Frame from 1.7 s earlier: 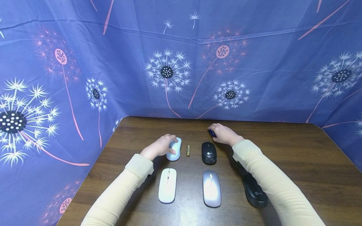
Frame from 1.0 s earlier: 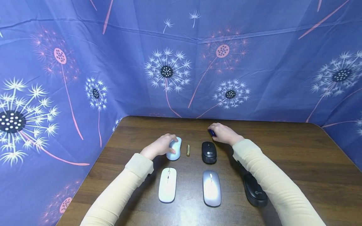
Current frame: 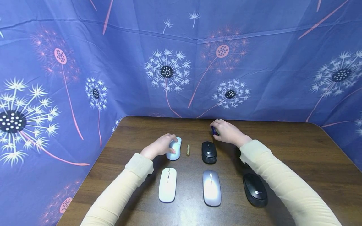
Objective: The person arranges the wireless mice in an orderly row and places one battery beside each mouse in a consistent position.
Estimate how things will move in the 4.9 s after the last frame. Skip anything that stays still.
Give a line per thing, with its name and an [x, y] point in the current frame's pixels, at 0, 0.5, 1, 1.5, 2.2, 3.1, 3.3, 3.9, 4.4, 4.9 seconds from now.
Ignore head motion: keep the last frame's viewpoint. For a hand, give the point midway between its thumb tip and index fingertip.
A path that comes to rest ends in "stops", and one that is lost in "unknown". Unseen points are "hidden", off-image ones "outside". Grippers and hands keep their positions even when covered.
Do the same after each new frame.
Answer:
blue battery: [213, 130] [217, 131] [222, 133] [226, 140] [226, 147] [225, 151] stops
right hand: [216, 131] [220, 131] [225, 134] [229, 141] [229, 148] [228, 154] stops

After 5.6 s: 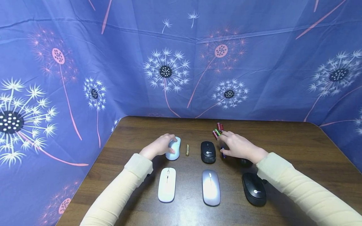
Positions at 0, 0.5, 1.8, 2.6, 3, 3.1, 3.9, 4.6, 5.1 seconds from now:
right hand: [224, 147] [223, 138] [219, 135] [218, 135] [218, 136] [218, 136] [218, 136] [221, 133] [224, 133]

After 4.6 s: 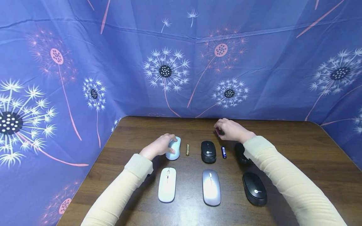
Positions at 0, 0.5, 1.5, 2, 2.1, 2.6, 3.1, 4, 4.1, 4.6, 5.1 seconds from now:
red battery: [218, 132] [221, 132] [232, 133] [241, 138] [243, 139] [253, 142] [258, 148] [258, 155] stops
right hand: [222, 132] [224, 133] [235, 134] [245, 139] [247, 140] [258, 144] [263, 149] [263, 156] stops

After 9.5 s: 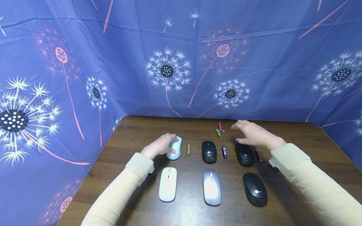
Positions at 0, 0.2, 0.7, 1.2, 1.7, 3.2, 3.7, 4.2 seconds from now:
right hand: [239, 135] [235, 133] [229, 132] [224, 132] [222, 133] [222, 134] [222, 134] [225, 132]

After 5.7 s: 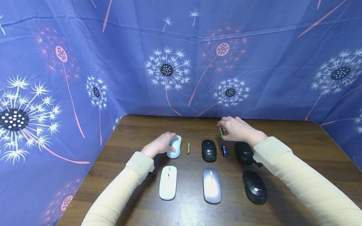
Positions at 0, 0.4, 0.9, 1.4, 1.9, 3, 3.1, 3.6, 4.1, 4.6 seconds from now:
green battery: [221, 131] [220, 134] [215, 140] [206, 151] [196, 164] [189, 183] stops
right hand: [225, 132] [223, 135] [218, 142] [209, 152] [198, 166] [190, 186] stops

